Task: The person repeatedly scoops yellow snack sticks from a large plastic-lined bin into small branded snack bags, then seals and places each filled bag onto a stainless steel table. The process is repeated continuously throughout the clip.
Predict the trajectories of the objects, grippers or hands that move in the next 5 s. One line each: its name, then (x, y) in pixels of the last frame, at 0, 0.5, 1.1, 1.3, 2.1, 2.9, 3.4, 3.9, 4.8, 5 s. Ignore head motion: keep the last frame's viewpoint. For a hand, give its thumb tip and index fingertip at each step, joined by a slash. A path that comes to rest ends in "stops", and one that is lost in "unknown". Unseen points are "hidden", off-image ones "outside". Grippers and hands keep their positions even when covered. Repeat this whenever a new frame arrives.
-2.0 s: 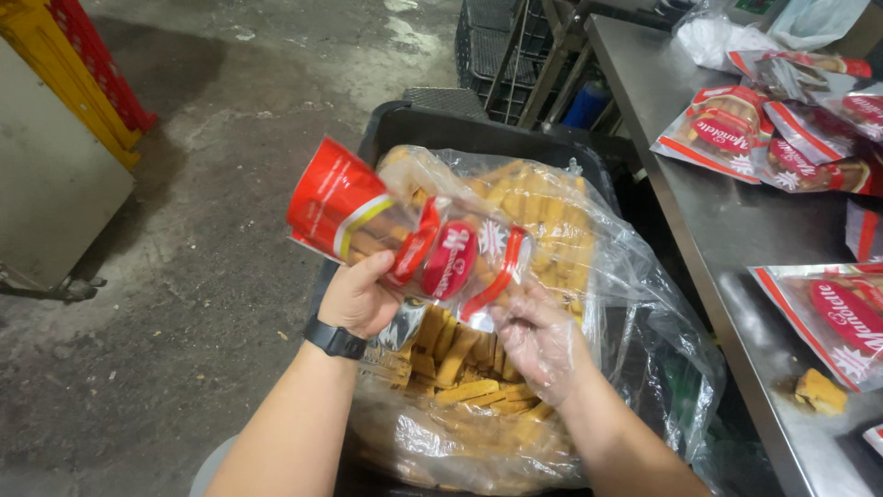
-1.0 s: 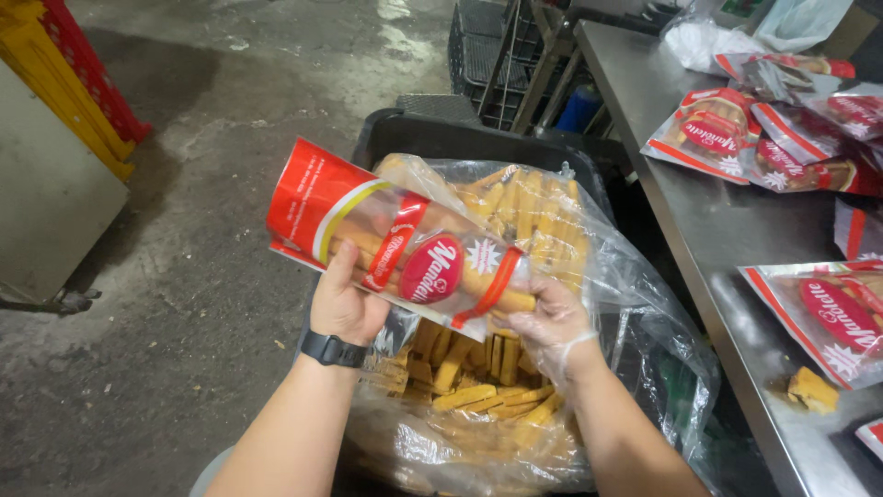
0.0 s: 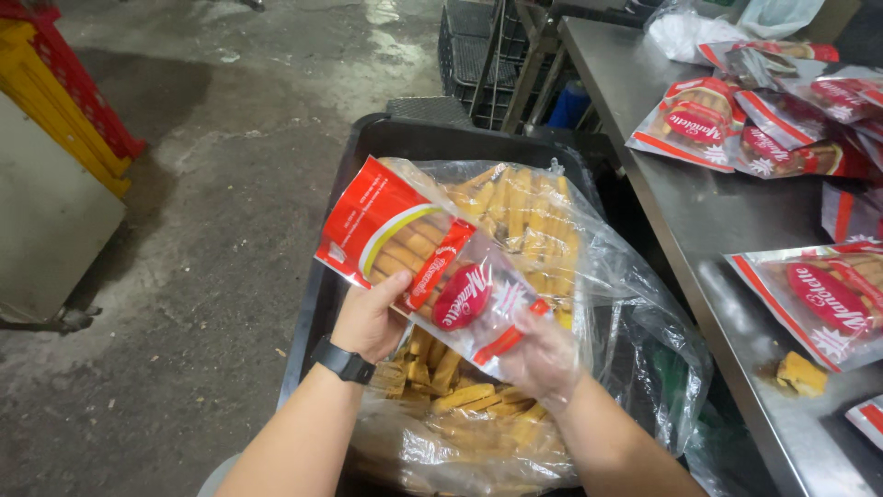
red and clear snack bag with sticks: (430, 266) (484, 376) (477, 309) (475, 326) (442, 342) (451, 348) (459, 363) (465, 364) (473, 375) (469, 378)
bunch of yellow snack sticks: (410, 255) (430, 297) (450, 339) (452, 353) (416, 372) hidden hidden hidden hidden hidden
left hand: (407, 274)/(406, 240) (455, 374)/(473, 311) (441, 327)/(446, 301) (445, 336)/(454, 302) (441, 297)/(448, 290) (451, 311)/(458, 301) (466, 329)/(471, 322) (466, 328)/(466, 322) (473, 331)/(465, 332) (475, 330)/(461, 332)
right hand: (520, 316)/(481, 270) (521, 375)/(497, 358) (570, 301)/(586, 240) (541, 307)/(543, 267) (498, 345)/(492, 336) (495, 343)/(489, 323) (497, 345)/(500, 336) (498, 347)/(500, 337) (482, 343)/(484, 335) (477, 341)/(480, 338)

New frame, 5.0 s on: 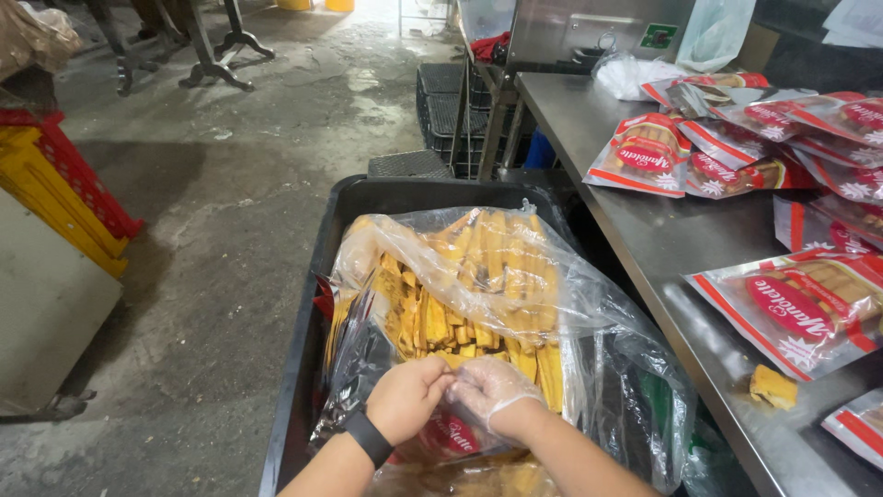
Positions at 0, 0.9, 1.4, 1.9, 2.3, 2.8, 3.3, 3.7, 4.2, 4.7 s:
red and clear snack bag with sticks: (447, 429) (397, 395) (424, 403) outside outside stops
empty red and clear snack bag: hidden hidden hidden hidden (372, 347) (373, 367) (373, 372) (419, 407) (483, 378) (403, 380)
bunch of yellow snack sticks: hidden hidden (416, 454) outside outside stops
left hand: (452, 379)/(439, 382) (378, 325)/(376, 328) (375, 326)/(375, 311) (375, 333)/(362, 301) (396, 365)/(382, 329) (357, 354)/(349, 348) (438, 380)/(436, 382) (455, 391)/(451, 390) (444, 379)/(442, 380) (469, 400)/(457, 400)
right hand: (456, 390)/(460, 386) (437, 385)/(440, 386) (464, 356)/(450, 357) (773, 229)/(816, 216) (498, 355)/(504, 328) (491, 393)/(492, 363) (475, 400)/(472, 328) (483, 404)/(476, 354) (530, 336)/(523, 337) (452, 393)/(443, 381)

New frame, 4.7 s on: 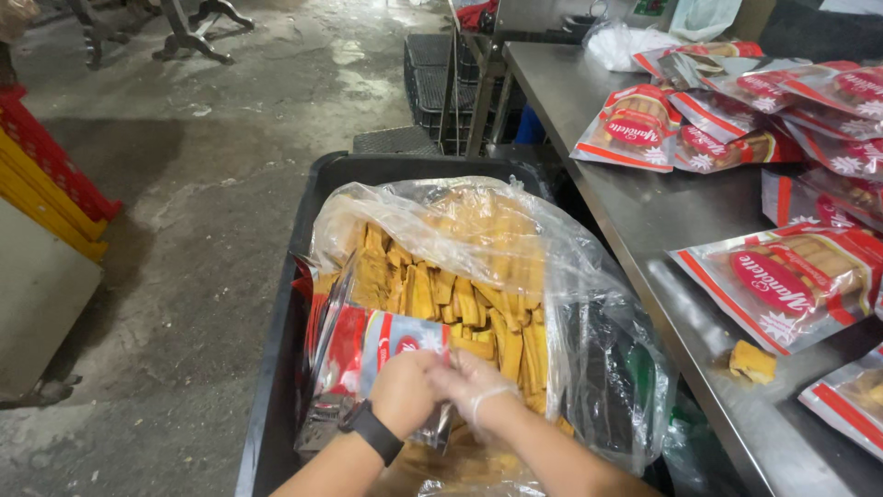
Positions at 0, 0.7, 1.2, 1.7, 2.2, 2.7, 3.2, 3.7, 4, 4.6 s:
empty red and clear snack bag: (384, 359) (389, 353) (372, 342) (438, 347) (439, 332) (498, 373) (489, 397) (489, 392) (496, 394) (488, 396)
left hand: (451, 378)/(439, 378) (449, 374)/(442, 383) (422, 356)/(412, 367) (457, 384)/(447, 385) (473, 413)/(462, 412) (473, 395)/(470, 379) (417, 348)/(407, 329) (413, 358)/(410, 349) (410, 347)/(408, 349) (394, 353)/(400, 351)
right hand: (434, 371)/(425, 360) (448, 367)/(457, 376) (437, 386)/(431, 371) (454, 377)/(453, 370) (432, 359)/(422, 355) (441, 352)/(418, 348) (445, 377)/(418, 374) (438, 384)/(413, 378) (459, 379)/(433, 374) (468, 363)/(434, 356)

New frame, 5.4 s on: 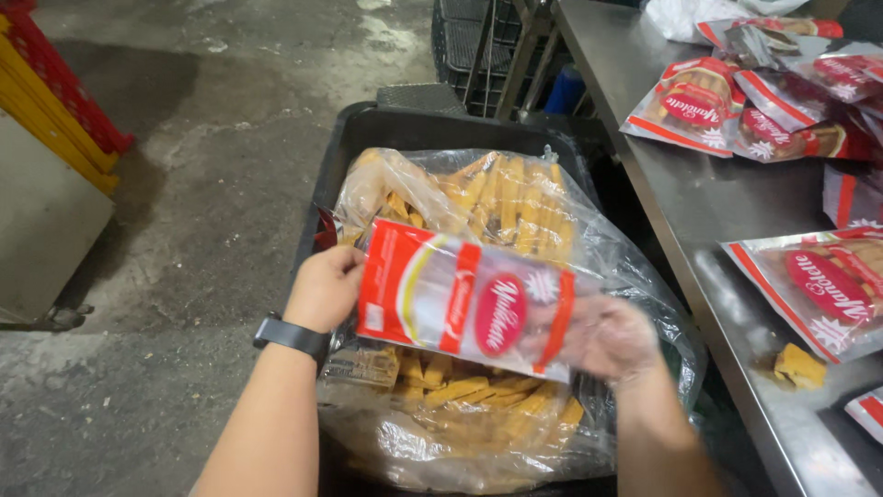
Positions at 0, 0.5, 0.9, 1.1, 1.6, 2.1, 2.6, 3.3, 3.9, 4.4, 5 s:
empty red and clear snack bag: (466, 300) (467, 277) (461, 262) (441, 233) (354, 243) (346, 251) (349, 258) (343, 253) (329, 244) (327, 242) (312, 226)
handful of yellow snack sticks: hidden hidden hidden hidden hidden hidden hidden hidden (424, 379) (433, 362) (442, 341)
left hand: (366, 267)/(366, 263) (368, 258)/(376, 257) (369, 267)/(368, 252) (398, 282)/(349, 217) (410, 279)/(401, 250) (391, 265)/(382, 241) stops
right hand: (603, 294)/(555, 307) (564, 306)/(542, 304) (569, 289)/(537, 276) (538, 292)/(514, 271) (456, 391)/(459, 372) (448, 443)/(453, 440) (454, 455)/(459, 453) (433, 434)/(417, 419) (420, 482)/(415, 452) (445, 431)/(438, 379) (479, 356)/(490, 349)

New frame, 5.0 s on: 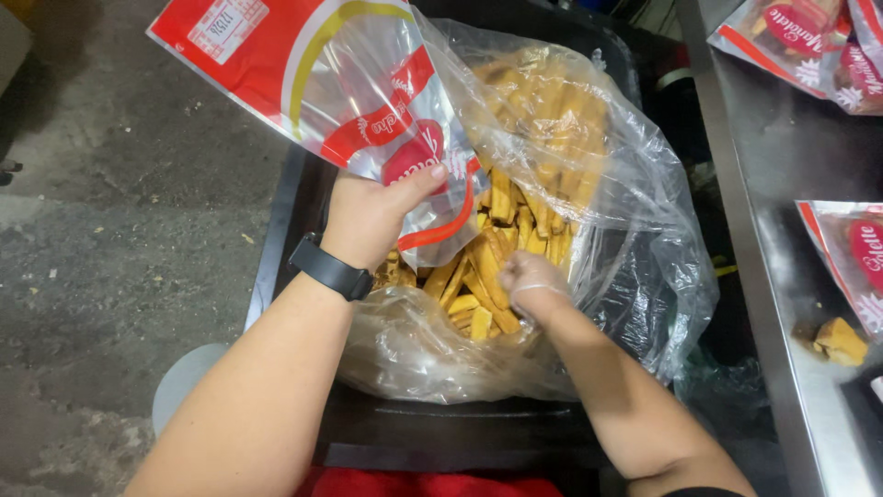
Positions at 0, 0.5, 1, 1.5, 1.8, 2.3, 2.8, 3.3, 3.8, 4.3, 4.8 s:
handful of yellow snack sticks: (493, 266) (501, 257) (513, 263) (498, 265) (492, 264) (490, 263) (495, 259) stops
right hand: (494, 279)/(504, 273) (465, 296)/(470, 290) (528, 266)/(527, 237) (510, 278)/(506, 245) (507, 282)/(499, 257) (492, 286)/(498, 261) (489, 281)/(497, 260) (501, 279)/(504, 245) (489, 283)/(494, 246) (508, 268)/(517, 229) (489, 290)/(493, 250)

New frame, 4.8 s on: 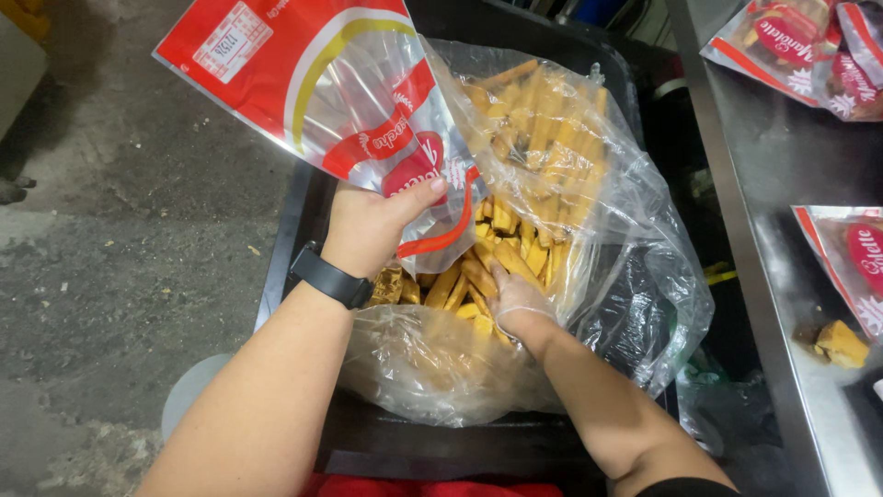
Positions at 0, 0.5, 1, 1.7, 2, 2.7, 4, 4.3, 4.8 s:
handful of yellow snack sticks: (497, 268) (498, 270) (492, 279) (517, 290) (514, 298) (509, 291) (519, 257) (515, 256) (510, 257)
right hand: (489, 298)/(493, 258) (498, 299)/(513, 252) (498, 306)/(505, 260) (540, 305)/(537, 273) (552, 326)/(525, 275) (518, 301)/(511, 294) (516, 277)/(535, 249) (508, 281)/(532, 246) (504, 289)/(533, 253)

